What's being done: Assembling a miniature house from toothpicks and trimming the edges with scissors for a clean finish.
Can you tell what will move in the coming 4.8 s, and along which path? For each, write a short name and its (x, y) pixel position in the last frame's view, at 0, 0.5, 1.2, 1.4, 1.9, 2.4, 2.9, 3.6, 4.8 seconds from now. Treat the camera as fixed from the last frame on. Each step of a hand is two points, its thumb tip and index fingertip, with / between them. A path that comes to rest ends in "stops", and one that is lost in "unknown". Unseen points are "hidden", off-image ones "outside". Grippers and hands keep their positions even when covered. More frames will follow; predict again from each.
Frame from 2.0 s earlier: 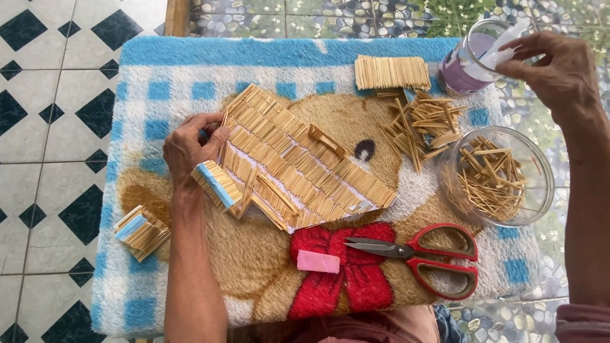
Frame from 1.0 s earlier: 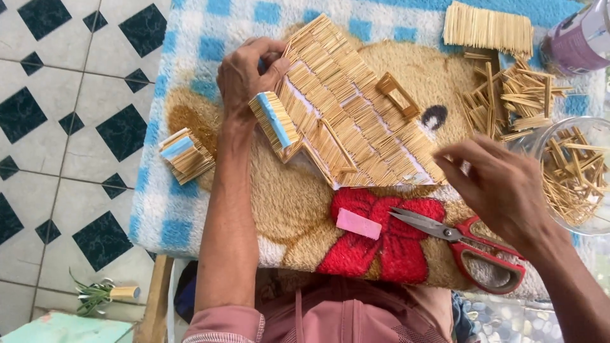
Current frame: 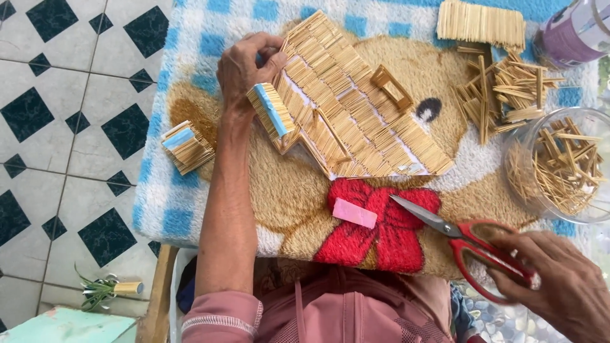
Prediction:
red-handled scissors: (463, 237) (453, 197) (457, 180) (461, 175) (443, 186) (439, 186) (447, 183) (438, 186) (464, 180)
right hand: (491, 270)/(489, 241) (475, 239)/(471, 193) (470, 210)/(472, 175) (475, 206)/(478, 167) (447, 211)/(458, 189) (442, 215)/(453, 190) (456, 217)/(464, 180) (439, 218)/(454, 190) (463, 207)/(488, 179)

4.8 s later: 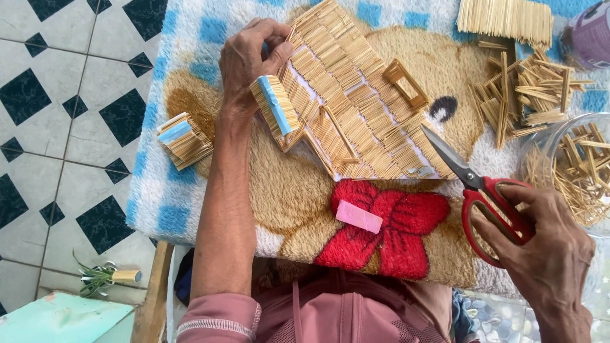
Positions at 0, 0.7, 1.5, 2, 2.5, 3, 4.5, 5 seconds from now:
red-handled scissors: (478, 188) (471, 183) (460, 182) (457, 180) (454, 183) (454, 184) (451, 174) (463, 171)
right hand: (476, 218)/(506, 190) (467, 208)/(501, 180) (456, 203)/(484, 183) (457, 202)/(477, 183) (453, 204)/(472, 186) (458, 206)/(468, 189) (451, 195)/(470, 176) (471, 188)/(471, 179)

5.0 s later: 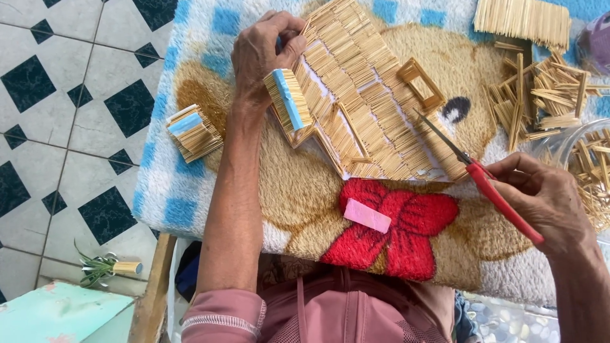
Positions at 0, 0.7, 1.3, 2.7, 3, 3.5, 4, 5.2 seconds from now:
red-handled scissors: (475, 171) (456, 165) (462, 160) (478, 215) (473, 212) stops
white paper scrap: hidden hidden hidden (427, 168) (430, 170) (436, 172) (442, 175) (451, 113)
right hand: (481, 189)/(482, 181) (448, 191)/(479, 164) (452, 189)/(485, 154) (485, 223)/(496, 198) (424, 131)/(434, 124) (442, 115)/(448, 124) (456, 124)/(463, 128) (465, 111)/(465, 117)

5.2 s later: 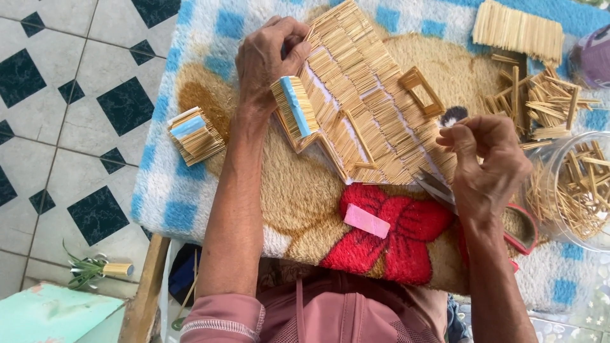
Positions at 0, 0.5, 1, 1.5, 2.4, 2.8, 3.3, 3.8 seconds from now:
white paper scrap: (451, 124) outside hidden hidden hidden hidden hidden hidden
right hand: (465, 123)/(466, 129) outside unknown

